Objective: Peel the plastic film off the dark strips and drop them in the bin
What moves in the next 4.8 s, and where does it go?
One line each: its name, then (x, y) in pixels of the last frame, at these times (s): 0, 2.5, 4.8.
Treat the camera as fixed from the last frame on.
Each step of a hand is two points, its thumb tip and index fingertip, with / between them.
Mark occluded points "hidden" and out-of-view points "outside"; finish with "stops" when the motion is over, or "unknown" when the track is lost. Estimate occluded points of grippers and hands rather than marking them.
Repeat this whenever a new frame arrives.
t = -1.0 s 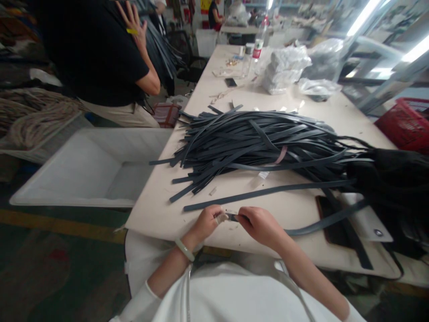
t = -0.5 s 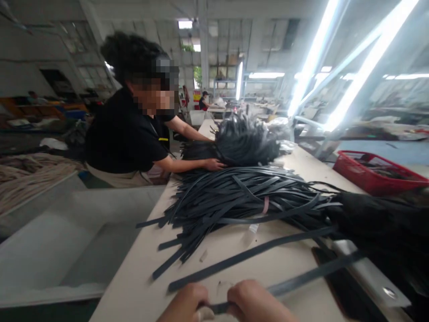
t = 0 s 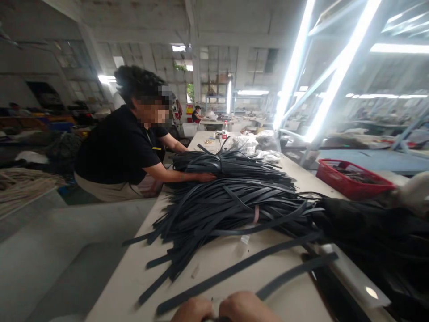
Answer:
dark strip: (278, 282) (213, 241) (110, 217)
clear plastic sleeve: hidden (191, 255) (76, 221)
left hand: outside outside (37, 233)/(46, 229)
right hand: outside (268, 272)/(270, 274) unknown

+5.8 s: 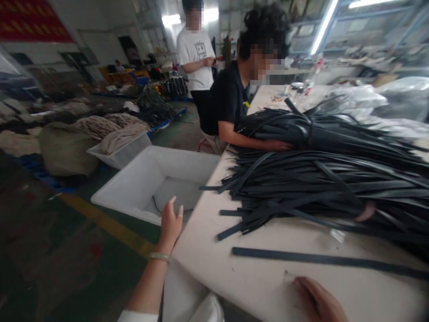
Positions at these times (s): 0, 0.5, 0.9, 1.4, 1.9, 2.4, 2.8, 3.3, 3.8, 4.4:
dark strip: (328, 260) (386, 293) outside outside outside outside outside outside outside outside
clear plastic sleeve: hidden (325, 235) (333, 238) (180, 278) (255, 308) (284, 272) (273, 265) (274, 271) (244, 270) (245, 284)
left hand: (183, 207)/(179, 198) (326, 248)/(330, 242) (336, 245)/(320, 244) (186, 296)/(170, 294) (263, 312)/(260, 317) (291, 279)/(293, 274) (271, 250)/(269, 266) (276, 258)/(274, 262) (254, 259)/(245, 262) (262, 284)/(248, 287)
right hand: (297, 286)/(291, 285) (279, 270)/(279, 258) (305, 296)/(300, 291) (302, 292)/(296, 285) (263, 314)/(260, 293) (286, 268)/(284, 284) (281, 273)/(282, 286) (276, 276)/(277, 293) (326, 317)/outside (332, 314)/(316, 304)

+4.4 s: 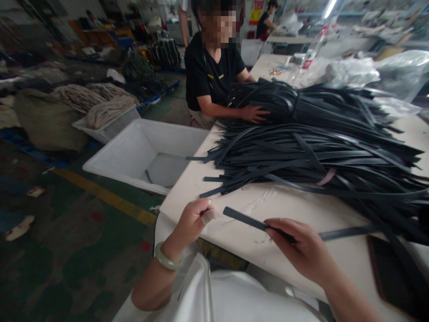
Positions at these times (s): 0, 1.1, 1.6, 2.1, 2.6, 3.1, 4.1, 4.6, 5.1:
dark strip: (308, 238) (248, 240) (244, 254) (244, 239) (254, 240) (226, 203) (264, 239) (263, 240) (256, 236)
clear plastic sleeve: (208, 216) (177, 221) (173, 211) (172, 206) (180, 223) (82, 86) (164, 206) (171, 209) (170, 200)
left hand: (218, 213)/(212, 220) (212, 233)/(210, 238) (224, 235)/(224, 240) (228, 233)/(223, 237) (237, 243)/(232, 246) (243, 220)/(240, 226) (238, 234)/(242, 237) stops
right hand: (269, 232)/(260, 228) (249, 241)/(252, 246) (260, 241)/(261, 247) (278, 240)/(280, 249) (278, 247)/(268, 241) (271, 225)/(267, 230) (285, 245)/(282, 249) (279, 247)/(275, 247) (280, 250)/(286, 259)

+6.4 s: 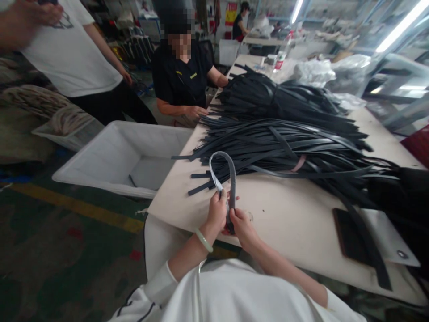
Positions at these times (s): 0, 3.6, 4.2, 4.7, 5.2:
bundle of dark strips with pink band: (278, 149) (277, 149) (279, 142) (279, 137) (281, 145)
left hand: (228, 186)/(232, 187) (235, 164)/(238, 149) (246, 128)/(247, 120) (247, 133)/(242, 123) (243, 193)/(251, 177)
right hand: (225, 205)/(226, 216) (296, 176)/(297, 163) (295, 163)/(300, 164) (272, 161)/(278, 158) unknown

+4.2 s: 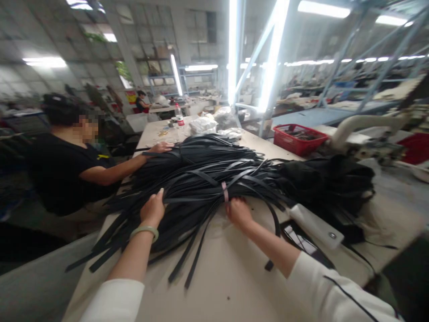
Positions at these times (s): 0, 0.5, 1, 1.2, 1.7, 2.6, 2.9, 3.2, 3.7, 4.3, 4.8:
dark strip: hidden hidden hidden hidden hidden hidden hidden hidden (235, 225) outside outside
bunch of clear plastic sleeves: hidden hidden hidden (221, 252) (216, 262) stops
left hand: (162, 200)/(161, 189) (167, 202)/(159, 192) (191, 298)/(185, 273) (196, 320)/(187, 291) outside/(228, 321) (161, 316)/(177, 314) outside/(123, 318) outside outside outside outside
right hand: (225, 205)/(230, 201) (207, 215)/(212, 206) unknown

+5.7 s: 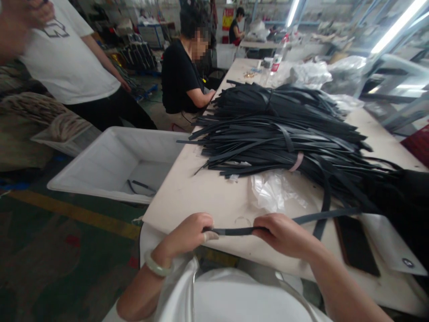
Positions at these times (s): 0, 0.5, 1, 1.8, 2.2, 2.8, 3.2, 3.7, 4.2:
dark strip: (282, 225) (265, 236) (189, 212) (245, 224) (244, 225) (225, 219) (231, 230) (232, 231) (246, 229)
clear plastic sleeve: (208, 233) (230, 239) (18, 206) (155, 227) (153, 229) (150, 224) (150, 214) (157, 210) (170, 210)
left hand: (220, 236)/(212, 240) (237, 243)/(232, 245) (121, 217)/(113, 226) (224, 235)/(218, 234) (215, 233)/(214, 237) (223, 225)/(222, 227) (223, 232)/(221, 235) (224, 231)/(226, 233) (239, 231)/(237, 228)
right hand: (251, 232)/(257, 240) (260, 234)/(267, 243) (226, 224)/(233, 233) (276, 219)/(273, 220) (266, 228)/(266, 235) (250, 224)/(253, 232) (251, 231)/(249, 235) (250, 233)/(252, 242) (251, 231)/(255, 238)

